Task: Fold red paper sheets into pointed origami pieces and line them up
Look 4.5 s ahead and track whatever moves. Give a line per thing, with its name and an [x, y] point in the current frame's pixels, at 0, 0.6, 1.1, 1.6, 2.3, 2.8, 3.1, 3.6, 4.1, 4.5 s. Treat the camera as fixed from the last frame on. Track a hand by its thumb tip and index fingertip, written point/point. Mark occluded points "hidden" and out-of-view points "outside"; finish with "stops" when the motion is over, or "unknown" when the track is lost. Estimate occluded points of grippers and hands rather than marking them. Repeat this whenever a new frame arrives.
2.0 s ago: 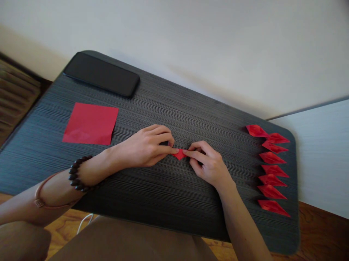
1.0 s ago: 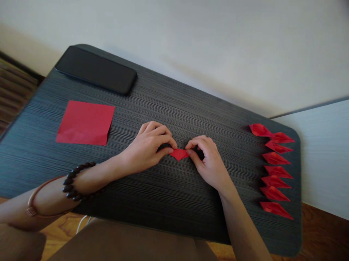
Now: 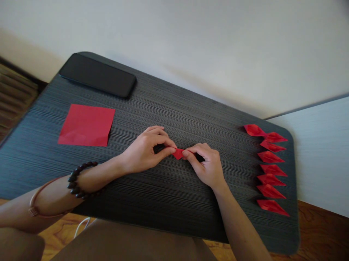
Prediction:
folded red origami paper: [178, 154] [177, 154] [178, 153] [176, 156] [178, 155] [181, 150] [178, 154] [182, 141] [176, 148] [176, 148]
left hand: [175, 150]/[176, 151] [177, 159]/[176, 155] [178, 160]/[179, 155] [178, 158]/[175, 162] [178, 159]/[180, 157] [176, 147]/[178, 142] [175, 148]/[177, 153] [179, 145]/[178, 138] [179, 152]/[185, 148] [179, 152]/[184, 151]
right hand: [183, 153]/[183, 157] [179, 157]/[180, 161] [180, 158]/[180, 160] [182, 159]/[181, 167] [181, 157]/[183, 166] [190, 152]/[188, 166] [185, 156]/[185, 165] [187, 150]/[186, 154] [174, 160]/[177, 162] [174, 161]/[177, 163]

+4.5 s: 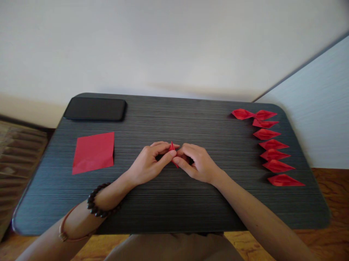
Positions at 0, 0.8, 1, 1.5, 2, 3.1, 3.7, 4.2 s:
left hand: [176, 152]/[182, 150] [174, 154]/[177, 150] [174, 155]/[178, 151] [173, 159]/[178, 151] [169, 152]/[166, 155] [170, 156]/[164, 160] [166, 152]/[163, 156] [173, 153]/[178, 143]
right hand: [174, 161]/[179, 163] [175, 159]/[177, 164] [176, 159]/[178, 164] [179, 157]/[182, 161] [177, 156]/[182, 163] [178, 157]/[184, 163] [181, 153]/[181, 156] [182, 152]/[181, 153]

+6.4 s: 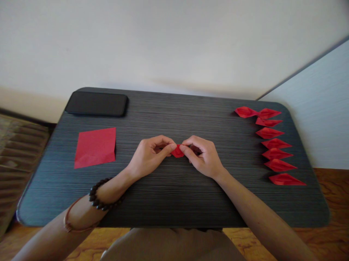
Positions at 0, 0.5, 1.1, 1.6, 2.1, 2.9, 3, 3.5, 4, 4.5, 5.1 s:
folded red origami paper: [178, 152] [176, 150] [178, 154] [177, 153] [178, 150] [177, 148] [177, 146] [177, 136] [176, 140] [176, 144] [176, 145]
left hand: [176, 146]/[176, 149] [180, 154]/[178, 152] [176, 148]/[178, 149] [176, 147]/[176, 150] [178, 150]/[177, 146] [173, 143]/[173, 143] [171, 140]/[171, 140] [162, 131]/[161, 134] [173, 148]/[168, 133] [172, 149]/[173, 148] [172, 149]/[170, 147]
right hand: [182, 148]/[182, 152] [181, 148]/[181, 153] [183, 150]/[182, 154] [182, 149]/[180, 152] [182, 148]/[182, 149] [183, 147]/[182, 147] [186, 145]/[184, 145] [194, 138]/[192, 136] [192, 142]/[191, 139] [181, 153]/[179, 149] [182, 150]/[181, 149]

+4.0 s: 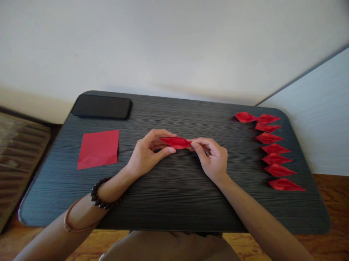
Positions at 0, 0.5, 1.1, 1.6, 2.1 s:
folded red origami paper: [177, 143] [177, 147] [177, 148] stops
left hand: [174, 151]/[171, 136] [174, 151]/[174, 151] [174, 152]/[172, 150] [175, 152]/[169, 150] [172, 148]/[170, 144]
right hand: [193, 145]/[192, 142] [183, 156]/[180, 152] [184, 153]/[183, 152] [182, 151]/[183, 150] [184, 148]/[185, 147]

